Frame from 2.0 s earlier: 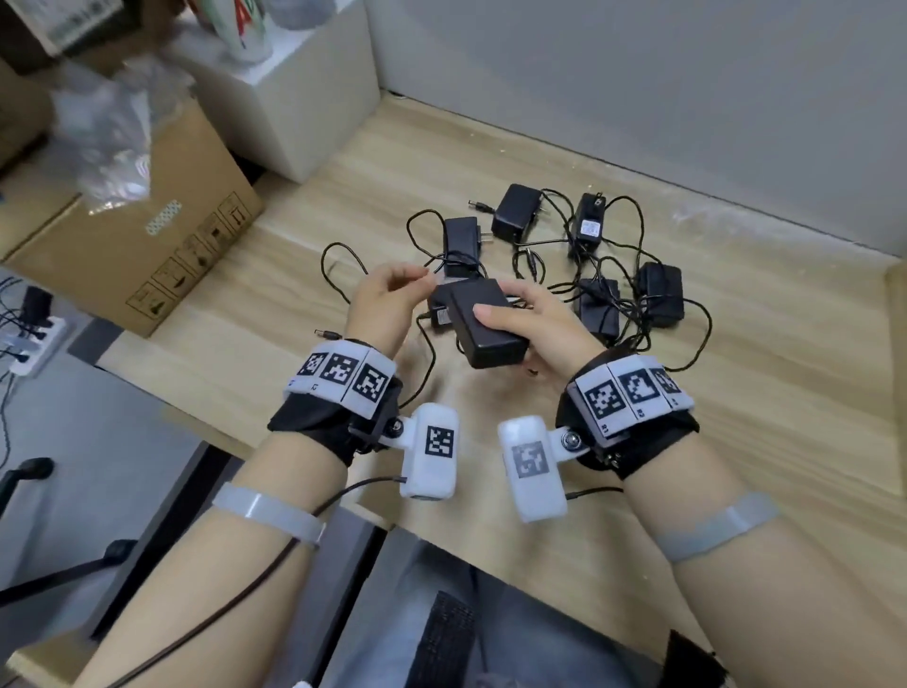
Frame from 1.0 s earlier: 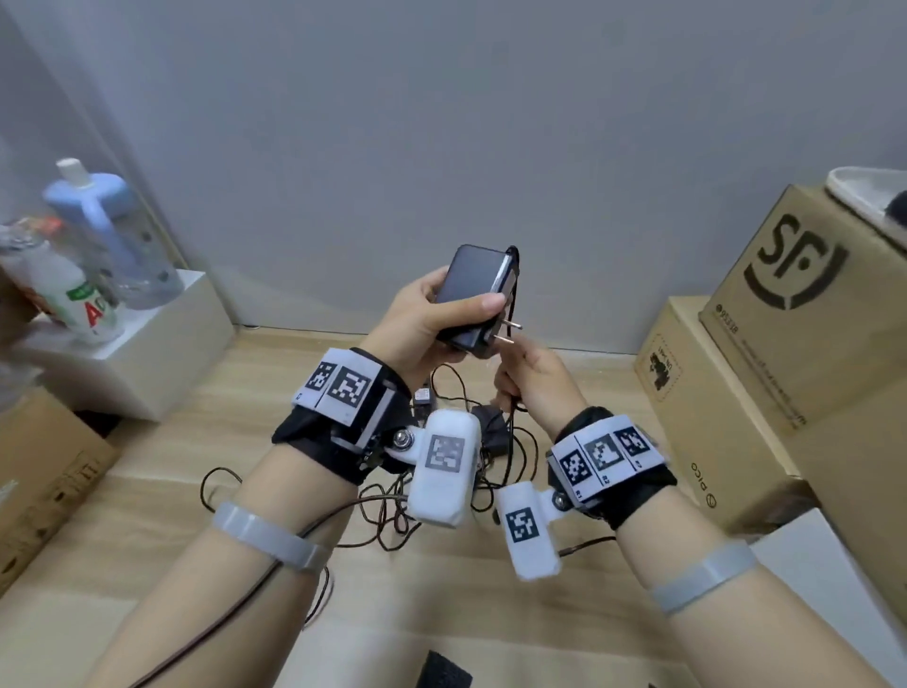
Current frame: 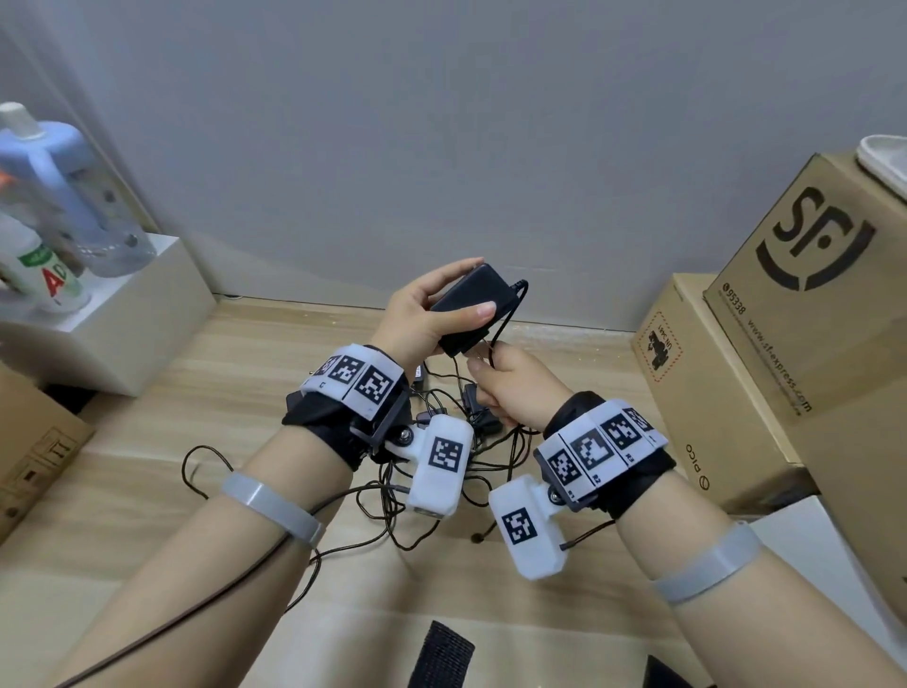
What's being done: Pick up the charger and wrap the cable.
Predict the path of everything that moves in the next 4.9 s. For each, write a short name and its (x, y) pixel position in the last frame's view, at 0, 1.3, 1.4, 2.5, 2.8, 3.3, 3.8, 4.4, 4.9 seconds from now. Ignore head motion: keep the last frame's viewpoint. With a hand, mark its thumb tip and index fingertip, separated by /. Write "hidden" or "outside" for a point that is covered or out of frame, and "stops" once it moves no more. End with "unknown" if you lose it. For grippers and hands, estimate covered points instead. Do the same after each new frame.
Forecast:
black charger with cable: (472, 306) (456, 378) (473, 353) (457, 350) (459, 353) (480, 388) (481, 352) (446, 307) (403, 302)
left hand: (491, 310)/(486, 263) (462, 417)/(477, 365) (476, 384)/(495, 341) (481, 378)/(462, 335) (470, 380)/(454, 334) (485, 409)/(480, 355) (479, 365)/(496, 315) (427, 290)/(450, 307) (389, 282)/(412, 303)
right hand: (466, 356)/(466, 369) (525, 331)/(508, 333) (517, 340)/(503, 344) (492, 365)/(473, 364) (502, 347)/(498, 349) (487, 334)/(483, 340) (488, 367)/(469, 360) (508, 333)/(483, 353) (566, 366)/(550, 374)

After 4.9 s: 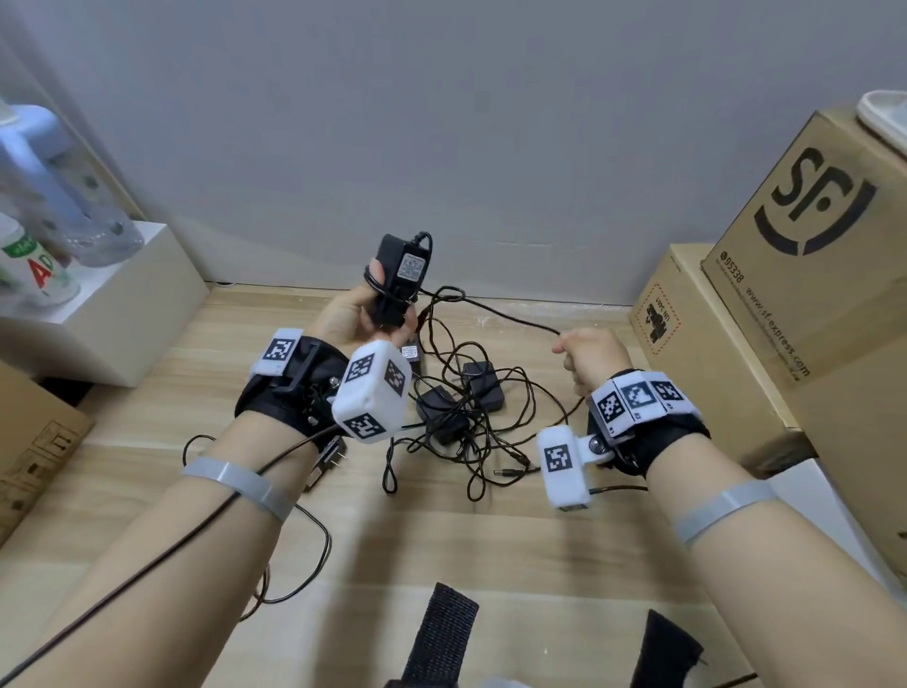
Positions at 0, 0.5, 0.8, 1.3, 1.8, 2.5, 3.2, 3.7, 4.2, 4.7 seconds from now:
black charger with cable: (398, 281) (445, 292) (406, 280) (454, 292) (452, 286) (453, 303) (466, 273) (460, 283) (469, 332) (477, 293)
left hand: (383, 260)/(407, 281) (428, 272)/(453, 292) (398, 260)/(418, 280) (445, 273)/(466, 297) (442, 268)/(456, 280) (464, 320)/(449, 281) (478, 284)/(461, 259) (465, 284)/(448, 269) (483, 349)/(470, 304) (480, 310)/(470, 279)
right hand: (565, 341)/(549, 349) (481, 330)/(465, 310) (555, 375)/(545, 378) (479, 324)/(461, 286) (467, 332)/(456, 350) (437, 349)/(470, 375) (489, 330)/(482, 352) (468, 344)/(460, 366) (464, 320)/(472, 321) (499, 317)/(496, 339)

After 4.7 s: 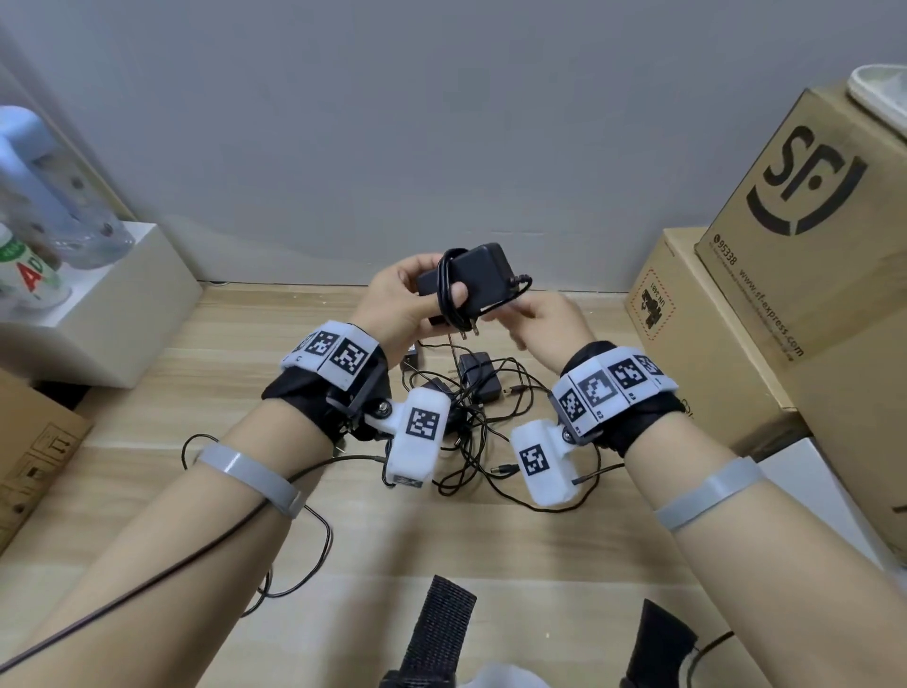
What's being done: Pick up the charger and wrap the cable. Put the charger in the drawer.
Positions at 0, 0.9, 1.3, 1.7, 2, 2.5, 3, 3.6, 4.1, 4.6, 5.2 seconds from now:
black charger with cable: (468, 282) (444, 281) (449, 281) (455, 277) (456, 278) (455, 271) (459, 281) (463, 317) (481, 352) (467, 361) (315, 491)
left hand: (471, 299)/(460, 268) (455, 298)/(431, 263) (453, 298)/(450, 241) (453, 292)/(454, 242) (456, 300)/(458, 245) (464, 283)/(459, 236) (474, 305)/(490, 254) (467, 314)/(470, 293) (481, 359)/(488, 335) (457, 331)/(454, 335) (296, 449)/(314, 447)
right hand: (492, 306)/(488, 328) (449, 320)/(454, 308) (476, 275)/(474, 271) (474, 272)/(460, 268) (470, 275)/(455, 272) (453, 258)/(465, 262) (470, 277)/(465, 256) (453, 276)/(449, 265) (470, 282)/(480, 274) (473, 309)/(471, 286) (310, 469)/(316, 454)

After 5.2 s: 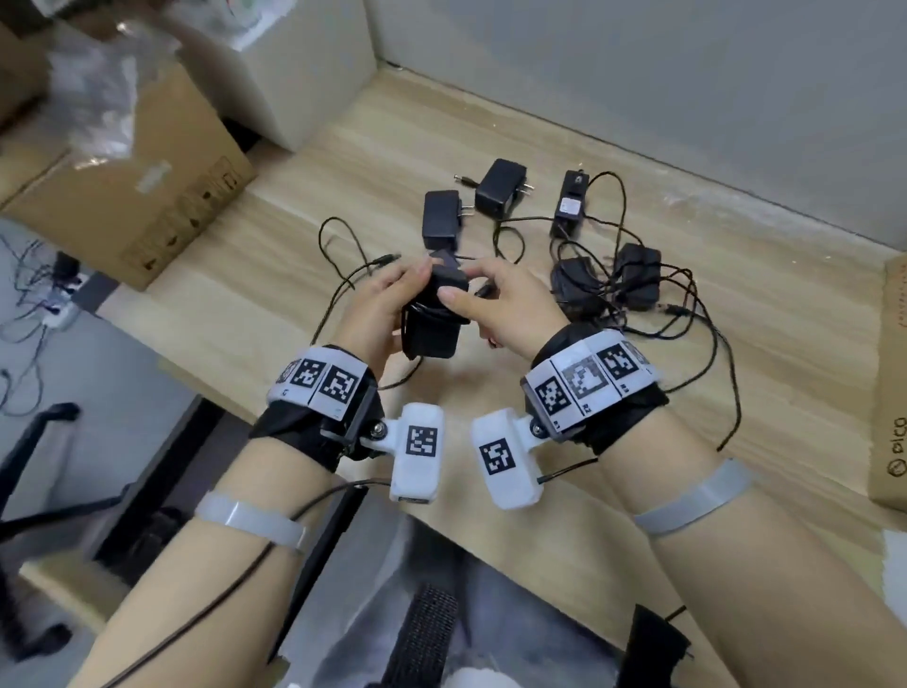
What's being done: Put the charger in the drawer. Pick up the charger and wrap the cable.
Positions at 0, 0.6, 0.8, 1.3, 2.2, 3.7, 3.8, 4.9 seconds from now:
black charger with cable: (432, 311) (203, 500) (223, 554) (255, 606) hidden hidden hidden hidden
black charger with cable: (444, 264) (444, 264) (444, 264) (444, 264) (444, 264) (590, 109) (643, 74) outside
left hand: (430, 260)/(446, 268) (141, 478)/(177, 478) (142, 566)/(122, 555) (164, 648)/(106, 640) (318, 338)/(317, 314) (614, 116)/(607, 22) (668, 78)/outside outside
right hand: (436, 286)/(445, 276) (203, 483)/(216, 483) (222, 547)/(240, 541) (260, 598)/(285, 587) (363, 333)/(349, 333) (651, 99)/(615, 152) (718, 62)/(676, 114) outside

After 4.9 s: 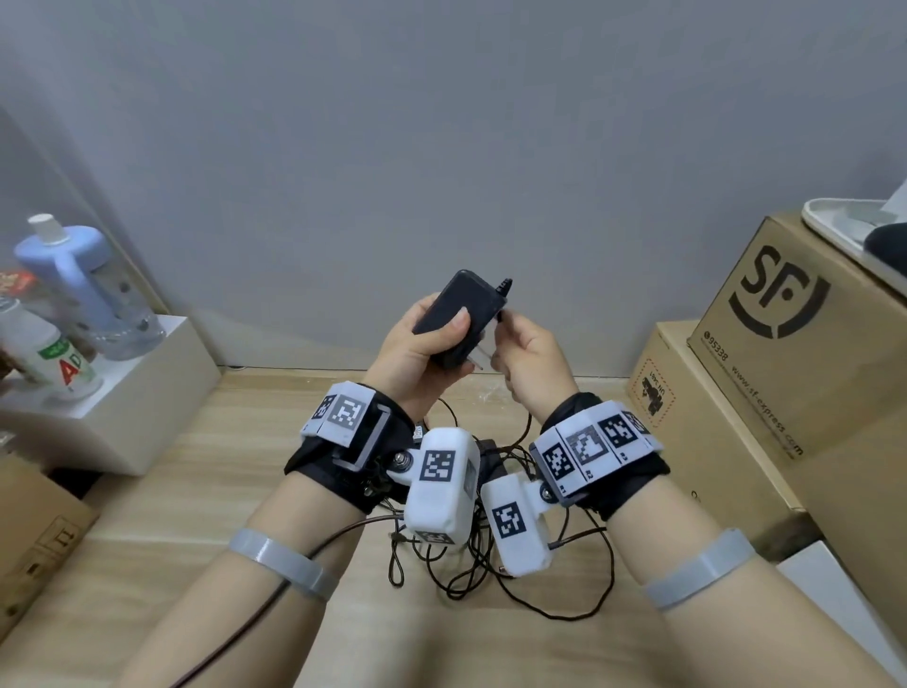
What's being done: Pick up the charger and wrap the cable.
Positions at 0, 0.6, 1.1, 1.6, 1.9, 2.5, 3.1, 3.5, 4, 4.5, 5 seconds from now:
black charger with cable: (458, 318) (474, 315) (458, 337) (468, 321) (454, 305) (455, 397) (464, 352) (432, 324) (449, 333) (431, 324) (419, 341)
left hand: (471, 309)/(467, 298) (483, 322)/(469, 301) (468, 365)/(463, 326) (475, 336)/(480, 299) (467, 313)/(456, 288) (461, 421)/(462, 382) (461, 354)/(494, 326) (422, 321)/(448, 316) (455, 330)/(464, 328) (441, 317)/(442, 317) (428, 341)/(414, 326)
right hand: (498, 324)/(474, 312) (479, 355)/(461, 370) (459, 357)/(464, 375) (498, 331)/(484, 351) (470, 368)/(457, 390) (479, 335)/(459, 354) (500, 354)/(480, 362) (521, 379)/(505, 393) (513, 379)/(495, 321) (454, 396)/(435, 410) (448, 419)/(437, 418)

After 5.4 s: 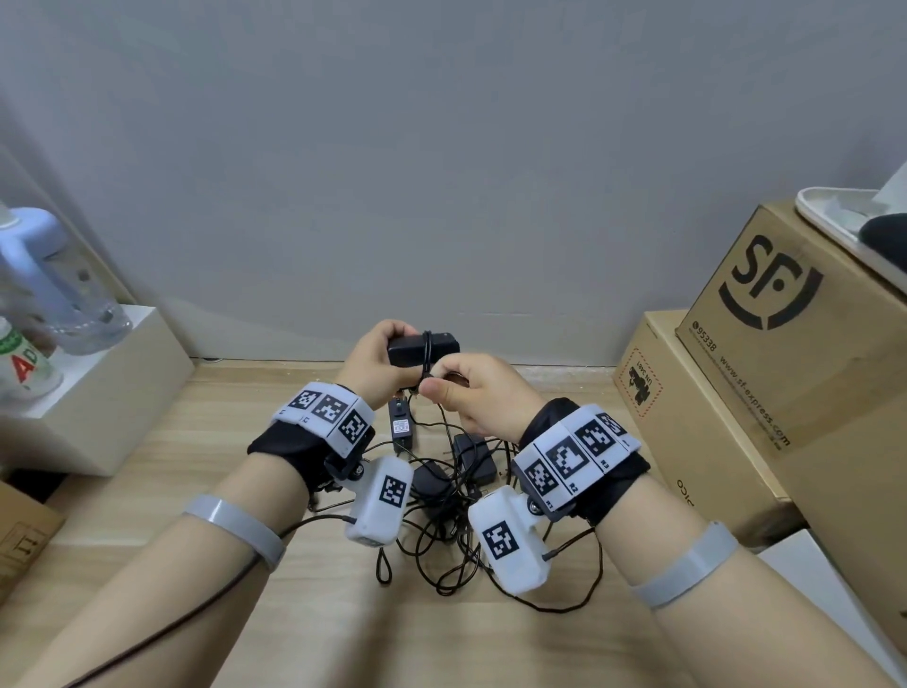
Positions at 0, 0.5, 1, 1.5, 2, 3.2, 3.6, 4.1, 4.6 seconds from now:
black charger with cable: (424, 349) (446, 406) (434, 320) (432, 357) (435, 323) (424, 340) (427, 338) (442, 342) (444, 353)
left hand: (425, 370)/(420, 340) (443, 434)/(458, 384) (452, 320)/(438, 312) (440, 382)/(436, 349) (453, 339)/(443, 309) (437, 344)/(433, 306) (428, 345)/(433, 302) (442, 360)/(446, 310) (443, 379)/(454, 320)
right hand: (417, 381)/(431, 393) (485, 337)/(476, 352) (448, 374)/(441, 402) (428, 378)/(433, 388) (469, 360)/(455, 378) (439, 350)/(424, 356) (457, 331)/(456, 338) (455, 359)/(468, 378) (453, 361)/(461, 374)

